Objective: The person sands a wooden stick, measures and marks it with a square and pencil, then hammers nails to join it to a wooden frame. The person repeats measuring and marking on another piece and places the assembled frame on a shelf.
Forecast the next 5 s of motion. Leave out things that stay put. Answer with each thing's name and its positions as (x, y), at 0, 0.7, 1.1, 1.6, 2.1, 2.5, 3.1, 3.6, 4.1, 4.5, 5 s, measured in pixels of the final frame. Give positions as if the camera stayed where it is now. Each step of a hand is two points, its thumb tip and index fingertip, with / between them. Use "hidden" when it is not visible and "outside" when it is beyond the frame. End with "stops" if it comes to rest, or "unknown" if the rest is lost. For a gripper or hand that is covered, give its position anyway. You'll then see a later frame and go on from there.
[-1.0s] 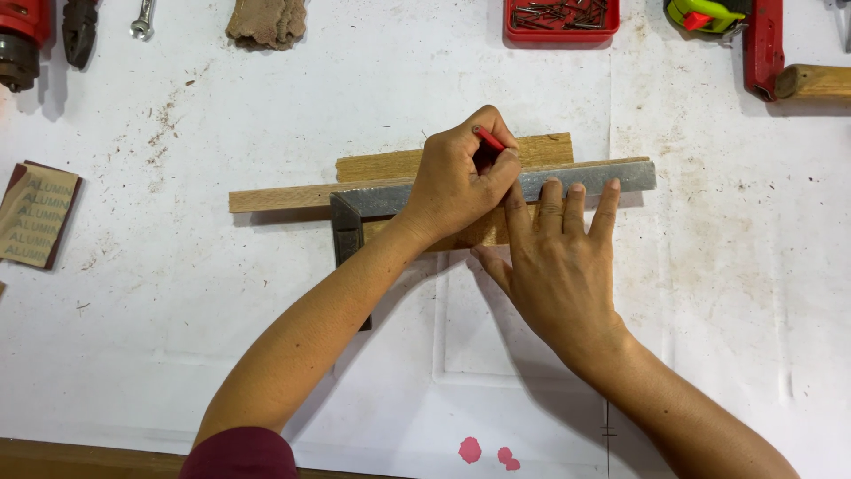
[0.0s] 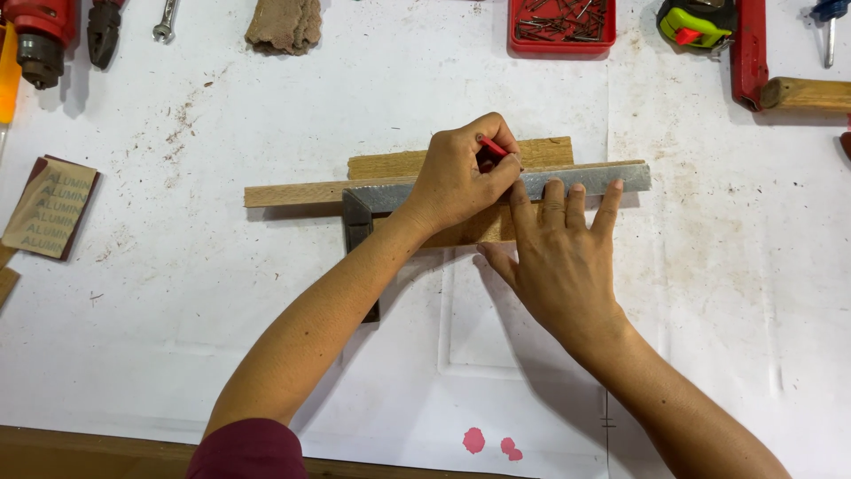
red pencil: (493, 148) (492, 146) (488, 166) (349, 210) (100, 186) (87, 145) (107, 142) (121, 140) stops
metal try square with dark handle: (532, 185) (532, 185) (532, 185) (532, 185) (532, 185) (532, 185) (532, 185) (532, 185) (532, 185) (532, 185) (527, 162)
left hand: (514, 158)/(510, 159) (518, 151)/(509, 158) (494, 177)/(487, 173) (347, 227)/(352, 214) (90, 199)/(87, 185) (81, 162)/(76, 146) (93, 173)/(82, 150) (206, 231)/(198, 204) (395, 246)/(388, 211) (399, 217)/(408, 189) (396, 218)/(407, 191)
right hand: (482, 250)/(523, 182) (483, 252)/(524, 183) (495, 247)/(531, 183) (362, 269)/(364, 202) (145, 226)/(101, 163) (133, 179)/(98, 125) (128, 184)/(97, 140) (236, 257)/(206, 201) (408, 253)/(395, 211) (436, 228)/(430, 198) (456, 224)/(431, 198)

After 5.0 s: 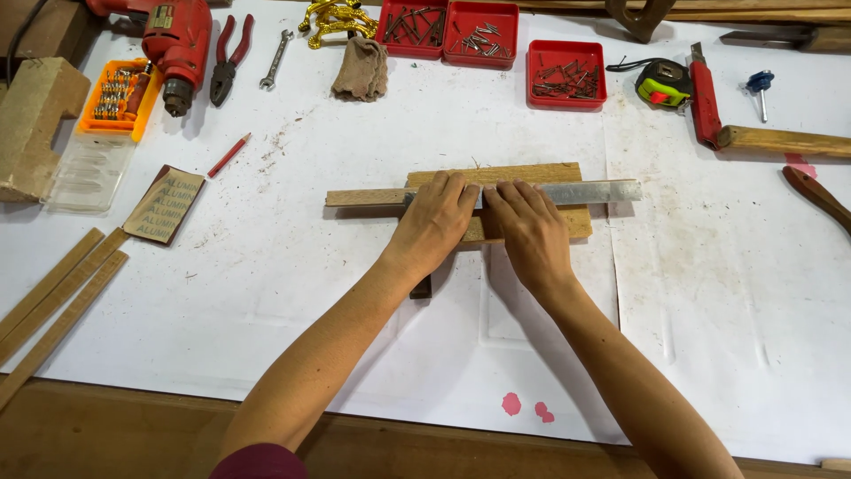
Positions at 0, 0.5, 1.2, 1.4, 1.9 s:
metal try square with dark handle: (548, 194) (569, 210) (737, 208) (770, 199) (774, 201)
left hand: (457, 209)/(469, 186) (472, 230)/(491, 203) (658, 197)/(683, 177) (708, 177)/(722, 166) (733, 159)/(743, 150)
right hand: (508, 209)/(491, 185) (530, 236)/(509, 206) (734, 227)/(726, 184) (779, 211)/(776, 167) (777, 195)/(782, 152)

